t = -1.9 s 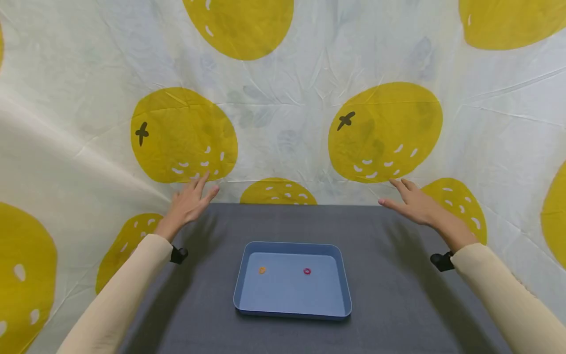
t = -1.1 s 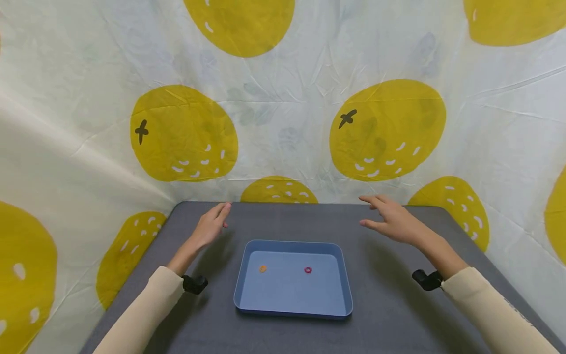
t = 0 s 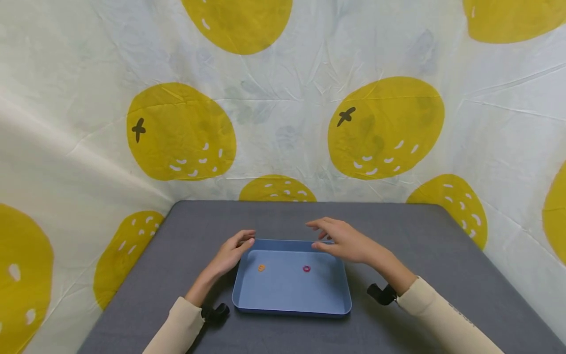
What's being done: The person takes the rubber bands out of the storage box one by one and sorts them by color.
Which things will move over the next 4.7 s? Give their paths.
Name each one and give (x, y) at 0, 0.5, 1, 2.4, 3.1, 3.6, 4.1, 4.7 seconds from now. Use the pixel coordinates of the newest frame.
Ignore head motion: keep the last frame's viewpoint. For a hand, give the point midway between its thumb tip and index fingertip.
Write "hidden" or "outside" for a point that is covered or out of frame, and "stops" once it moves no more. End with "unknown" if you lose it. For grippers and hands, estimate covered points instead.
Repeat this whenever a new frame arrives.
small yellow rubber band: hidden hidden hidden hidden (262, 266) (264, 263) (277, 252) (303, 248)
right hand: (315, 238) (298, 238) (288, 237) (265, 265) (267, 266) (269, 261) (282, 253) (309, 249)

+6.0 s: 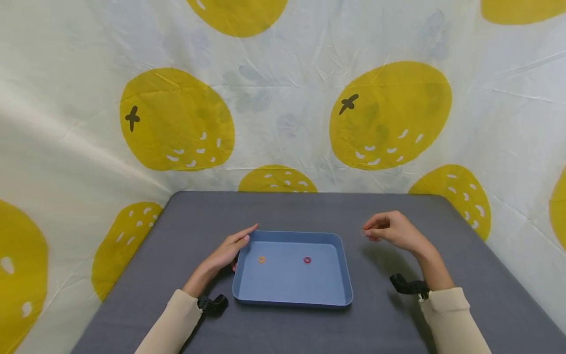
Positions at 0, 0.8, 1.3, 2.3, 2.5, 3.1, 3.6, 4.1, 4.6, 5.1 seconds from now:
right hand: (371, 234) (377, 241) (375, 243) (375, 241) (377, 240) (373, 226) (354, 222) (316, 224) (282, 238) (265, 253)

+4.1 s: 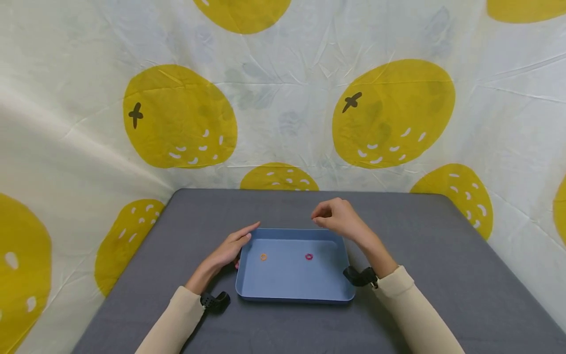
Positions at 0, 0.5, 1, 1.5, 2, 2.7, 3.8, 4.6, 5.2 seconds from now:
small yellow rubber band: hidden hidden hidden hidden hidden hidden (262, 258) (264, 254) (270, 241)
right hand: (319, 221) (284, 235) (268, 251) (267, 256) (268, 254) (268, 255) (268, 258) (269, 252) (275, 242)

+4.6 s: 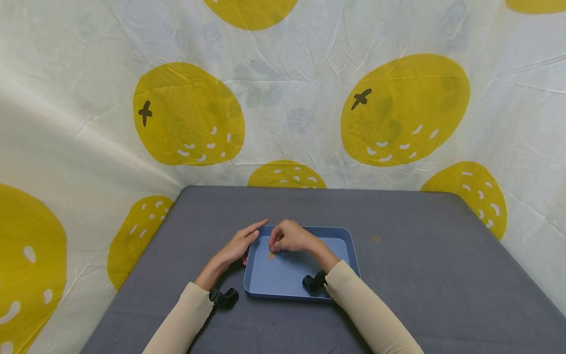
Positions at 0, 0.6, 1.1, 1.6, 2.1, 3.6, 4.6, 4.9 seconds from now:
small yellow rubber band: (272, 252) (278, 240) (304, 232) (340, 224) (367, 223) (386, 240) stops
right hand: (276, 250) (283, 240) (309, 230) (346, 223) (374, 224) (392, 240) (395, 239) (395, 235)

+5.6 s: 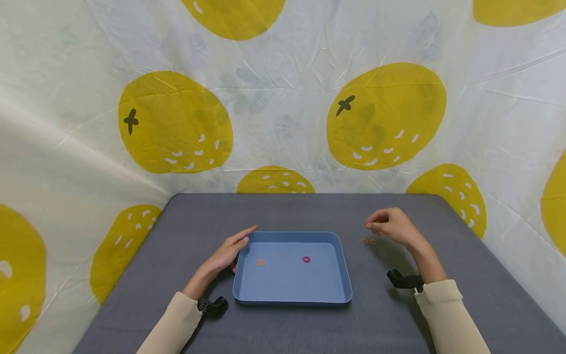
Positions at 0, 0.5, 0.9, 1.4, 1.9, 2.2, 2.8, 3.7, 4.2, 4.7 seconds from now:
right hand: (374, 227) (367, 225) (350, 223) (307, 230) (272, 249) (266, 258) (265, 262) (268, 261) stops

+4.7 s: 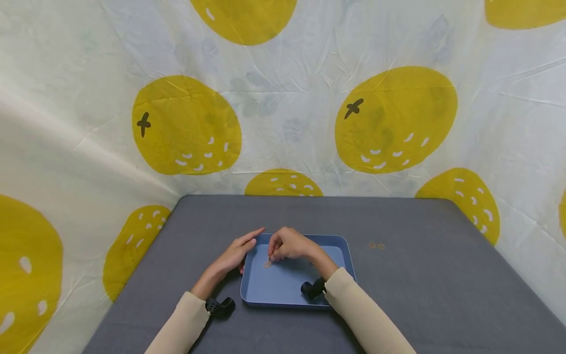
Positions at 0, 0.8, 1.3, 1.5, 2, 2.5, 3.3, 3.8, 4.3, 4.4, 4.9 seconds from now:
small yellow rubber band: (271, 262) (284, 248) (302, 241) (311, 236) (336, 234) (356, 233) (378, 236) (388, 243) stops
right hand: (276, 259) (288, 246) (309, 240) (319, 236) (345, 234) (366, 234) (387, 236) (396, 242) (400, 247) stops

